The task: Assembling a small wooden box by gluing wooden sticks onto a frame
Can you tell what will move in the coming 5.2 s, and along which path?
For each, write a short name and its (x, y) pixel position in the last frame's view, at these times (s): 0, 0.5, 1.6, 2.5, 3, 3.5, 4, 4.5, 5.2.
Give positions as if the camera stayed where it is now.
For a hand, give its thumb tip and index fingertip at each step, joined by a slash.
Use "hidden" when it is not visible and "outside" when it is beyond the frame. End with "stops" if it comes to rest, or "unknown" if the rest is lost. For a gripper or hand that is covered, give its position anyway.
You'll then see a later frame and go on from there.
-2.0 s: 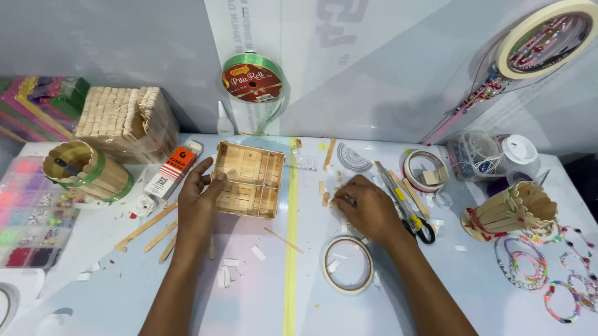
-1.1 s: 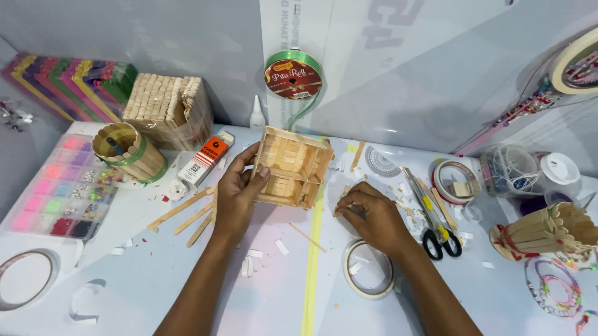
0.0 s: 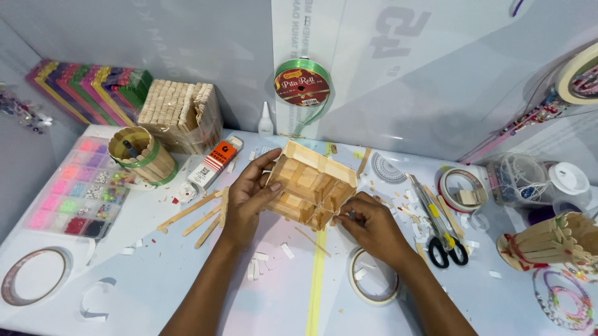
wooden stick box with compartments: (309, 186) (306, 177) (283, 167) (285, 175) (298, 192) (349, 195) (325, 190) (302, 197) (302, 197)
small cut wood piece: (335, 220) hidden (347, 199) (353, 204) (374, 196) (417, 206) (401, 190) hidden hidden
left hand: (281, 186)/(278, 149) (277, 176)/(272, 149) (249, 171)/(240, 144) (253, 176)/(248, 151) (274, 187)/(265, 164) (250, 134)/(254, 124) (298, 175)/(292, 161) (268, 197)/(271, 179) (271, 197)/(267, 176)
right hand: (342, 220)/(338, 214) (347, 213)/(338, 209) (354, 208)/(347, 201) (359, 211)/(353, 201) (376, 197)/(374, 190) (424, 204)/(423, 195) (410, 185)/(405, 177) (378, 161)/(381, 166) (374, 168)/(379, 170)

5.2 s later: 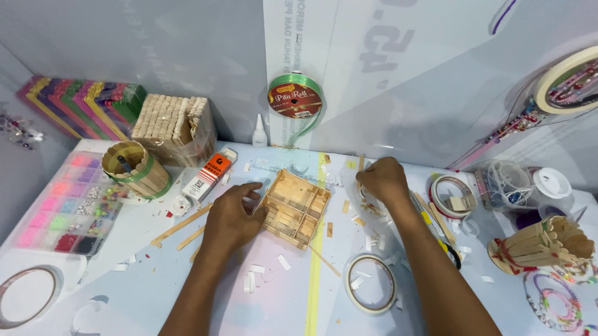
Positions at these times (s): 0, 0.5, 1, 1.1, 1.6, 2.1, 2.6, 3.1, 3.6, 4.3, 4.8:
flat wooden craft stick: (361, 167) (324, 205) (321, 214) (321, 216) (318, 225) (322, 224) (322, 221) (325, 235) stops
left hand: (263, 209)/(260, 188) (304, 212)/(305, 196) (297, 209)/(300, 209) (291, 207)/(294, 203) (311, 228)/(315, 224) (313, 225)/(321, 216) (318, 228)/(323, 216) (319, 239)/(324, 210) (314, 230)/(317, 204) (314, 234)/(316, 204) (313, 236)/(316, 203)
right hand: (364, 177)/(369, 180) (328, 217)/(324, 214) (318, 262)/(310, 260) (317, 264)/(311, 254) (329, 229)/(330, 223) (327, 225)/(330, 221) (325, 224)/(328, 217) (331, 234)/(323, 225) (333, 229)/(326, 219) (331, 233)/(324, 223) (331, 235)/(325, 223)

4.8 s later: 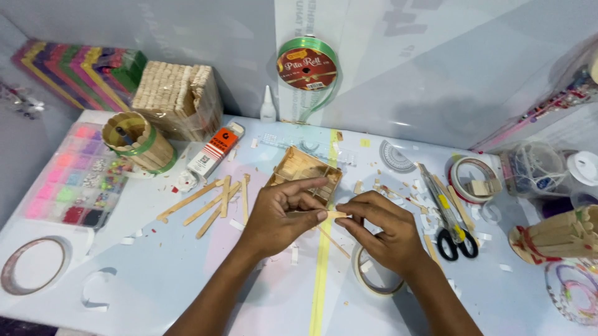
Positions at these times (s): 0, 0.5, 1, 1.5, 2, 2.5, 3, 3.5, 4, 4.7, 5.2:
flat wooden craft stick: (335, 214) (334, 214) (332, 202) (342, 192) (341, 191) (319, 202) (325, 189) (324, 191) (331, 183) (328, 190) (323, 187)
loose wooden popsicle stick: (217, 212) (217, 212) (217, 212) (209, 208) (201, 203) (190, 222) stops
loose wooden popsicle stick: (225, 197) (225, 197) (225, 197) (214, 196) (204, 195) (200, 206) stops
left hand: (323, 218)/(327, 183) (329, 214)/(330, 183) (325, 206)/(327, 179) (228, 205)/(215, 202) (196, 216)/(192, 212) (333, 221)/(331, 213) (341, 200)/(342, 206) (338, 204)/(337, 205) (336, 204)/(337, 199) (331, 205)/(339, 206) (325, 199)/(334, 201)
right hand: (342, 218)/(336, 206) (336, 225)/(334, 208) (353, 213)/(354, 200) (362, 204)/(365, 192) (360, 205)/(362, 192) (340, 216)/(343, 202) (341, 213)/(345, 193) (348, 209)/(347, 216) (347, 206)/(342, 210) (341, 213)/(343, 224) (335, 218)/(333, 213)

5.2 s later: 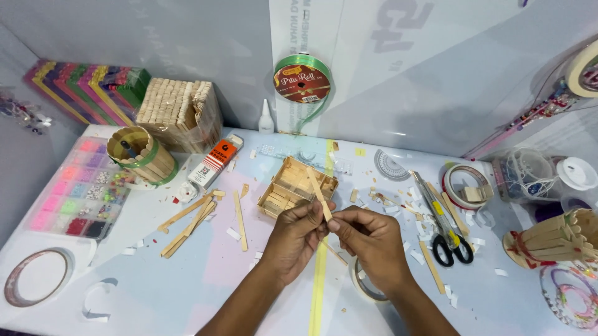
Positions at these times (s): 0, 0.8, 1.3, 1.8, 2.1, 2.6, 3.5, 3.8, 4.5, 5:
flat wooden craft stick: (320, 195) (321, 197) (331, 189) (344, 200) (351, 199) (355, 202) (363, 201) (361, 201) (355, 203) (360, 209)
left hand: (322, 207)/(331, 208) (324, 210)/(329, 228) (330, 212)/(334, 204) (338, 219)/(341, 213) (340, 221)/(344, 218) (345, 233)/(345, 219) (340, 228)/(346, 218) (339, 227)/(344, 215) (339, 229)/(341, 220) (344, 235)/(343, 223)
right hand: (332, 225)/(330, 220) (336, 223)/(332, 227) (337, 218)/(333, 219) (344, 217)/(342, 208) (346, 214)/(344, 217) (354, 213)/(352, 217) (356, 213)/(350, 216) (355, 213)/(350, 219) stops

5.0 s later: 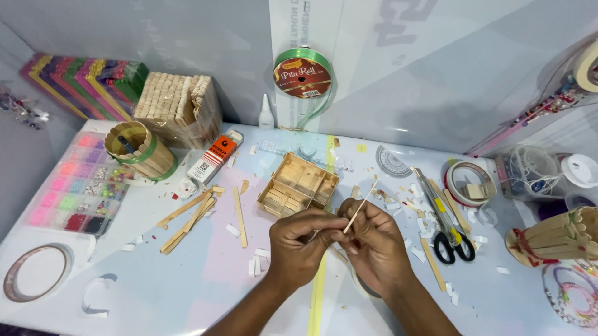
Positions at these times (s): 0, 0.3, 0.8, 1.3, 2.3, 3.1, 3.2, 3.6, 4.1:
flat wooden craft stick: (361, 206) (361, 208) (365, 209) (364, 197) (360, 202) (348, 226) stops
left hand: (343, 232)/(343, 221) (348, 238)/(347, 225) (346, 238)/(346, 227) (341, 221)/(342, 212) (336, 220)/(336, 216) (334, 225)/(338, 224) (333, 224)/(339, 222) (335, 227)/(341, 222) (336, 232)/(341, 226)
right hand: (355, 215)/(348, 219) (355, 215)/(350, 224) (358, 217)/(350, 221) (357, 208)/(353, 214) (356, 211)/(365, 186) (351, 233)/(347, 216) (353, 232)/(348, 215) (350, 234)/(348, 217) (350, 236)/(348, 218)

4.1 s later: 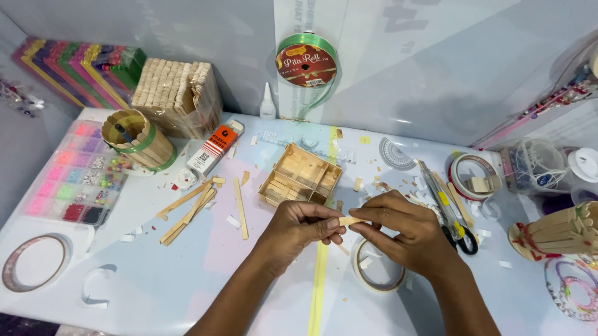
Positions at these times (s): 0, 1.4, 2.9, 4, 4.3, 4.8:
right hand: (353, 229)/(352, 210) (355, 231)/(354, 215) (353, 224)/(355, 215) (352, 227)/(350, 203) (365, 213)/(355, 215) (354, 219)/(349, 208)

